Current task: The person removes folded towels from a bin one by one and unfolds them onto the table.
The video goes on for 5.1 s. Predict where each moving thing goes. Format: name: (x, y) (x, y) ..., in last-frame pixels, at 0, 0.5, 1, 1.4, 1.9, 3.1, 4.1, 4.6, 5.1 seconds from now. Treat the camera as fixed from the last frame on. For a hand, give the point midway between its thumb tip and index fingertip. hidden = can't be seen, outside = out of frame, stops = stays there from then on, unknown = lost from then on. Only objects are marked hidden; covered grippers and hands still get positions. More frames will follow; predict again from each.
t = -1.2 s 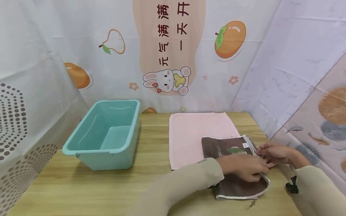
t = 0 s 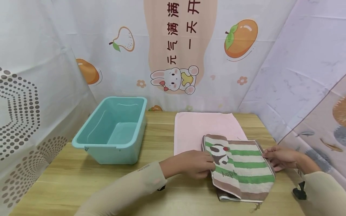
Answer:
green and white striped panda towel with brown border: (238, 169) (229, 168) (221, 168) (215, 169) stops
left hand: (209, 173) (184, 173) (165, 177) (155, 182) (154, 180) (168, 155) stops

